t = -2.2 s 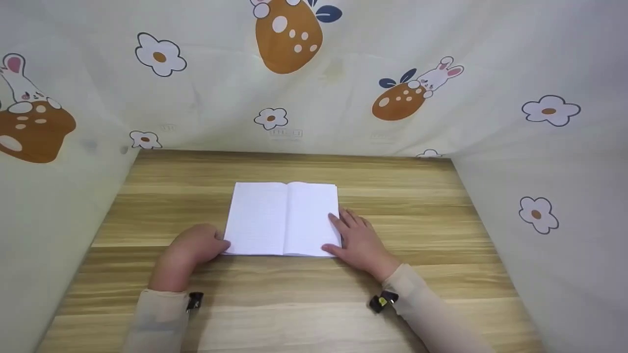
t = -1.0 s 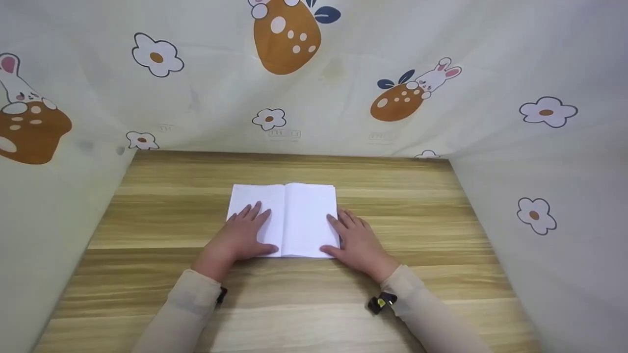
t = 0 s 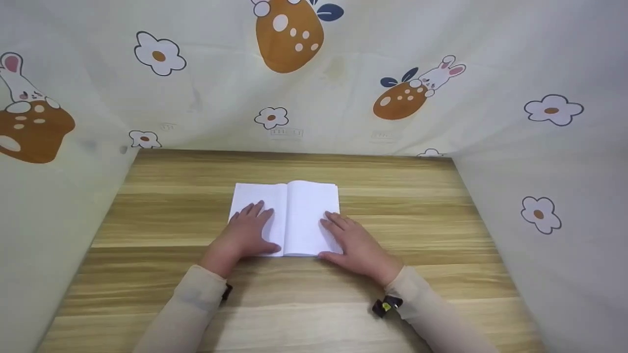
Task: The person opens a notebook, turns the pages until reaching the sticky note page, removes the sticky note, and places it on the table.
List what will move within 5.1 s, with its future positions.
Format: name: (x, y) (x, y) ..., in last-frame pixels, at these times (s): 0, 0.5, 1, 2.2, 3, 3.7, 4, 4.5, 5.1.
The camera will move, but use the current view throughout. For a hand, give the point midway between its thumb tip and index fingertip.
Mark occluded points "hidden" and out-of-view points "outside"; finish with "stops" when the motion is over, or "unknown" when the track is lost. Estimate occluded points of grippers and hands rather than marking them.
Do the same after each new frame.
right hand: (316, 240) (314, 248) (314, 250) (322, 254) (325, 250) (325, 247) (323, 245) stops

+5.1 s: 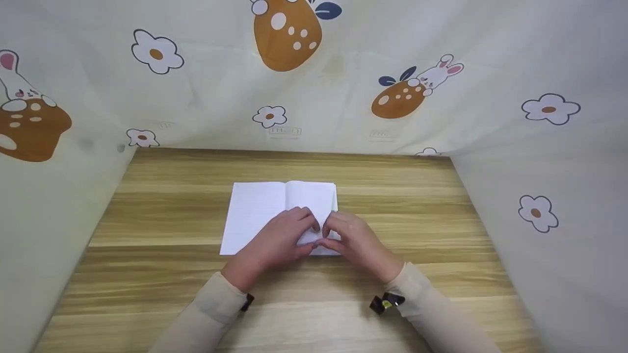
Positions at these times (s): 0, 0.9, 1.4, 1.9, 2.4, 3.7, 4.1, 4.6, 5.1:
white notebook page: (309, 207) (307, 202) (303, 197) (296, 196) (286, 200) (265, 205) (260, 207) (256, 211) (256, 214)
left hand: (316, 240) (305, 234) (300, 233) (291, 232) (275, 231) (236, 237) (227, 239) (221, 246) (217, 254)
right hand: (317, 242) (321, 230) (317, 233) stops

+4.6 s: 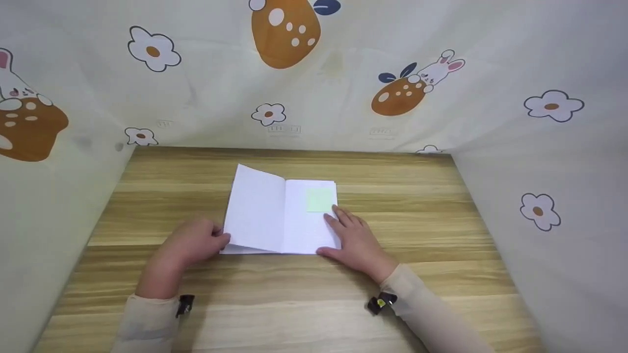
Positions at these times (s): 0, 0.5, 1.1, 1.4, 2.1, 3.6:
left hand: (220, 245) (216, 253) (212, 256) (214, 252) (261, 225) (274, 225)
right hand: (317, 235) (317, 235) (317, 235) (317, 235) (317, 235) (317, 216)

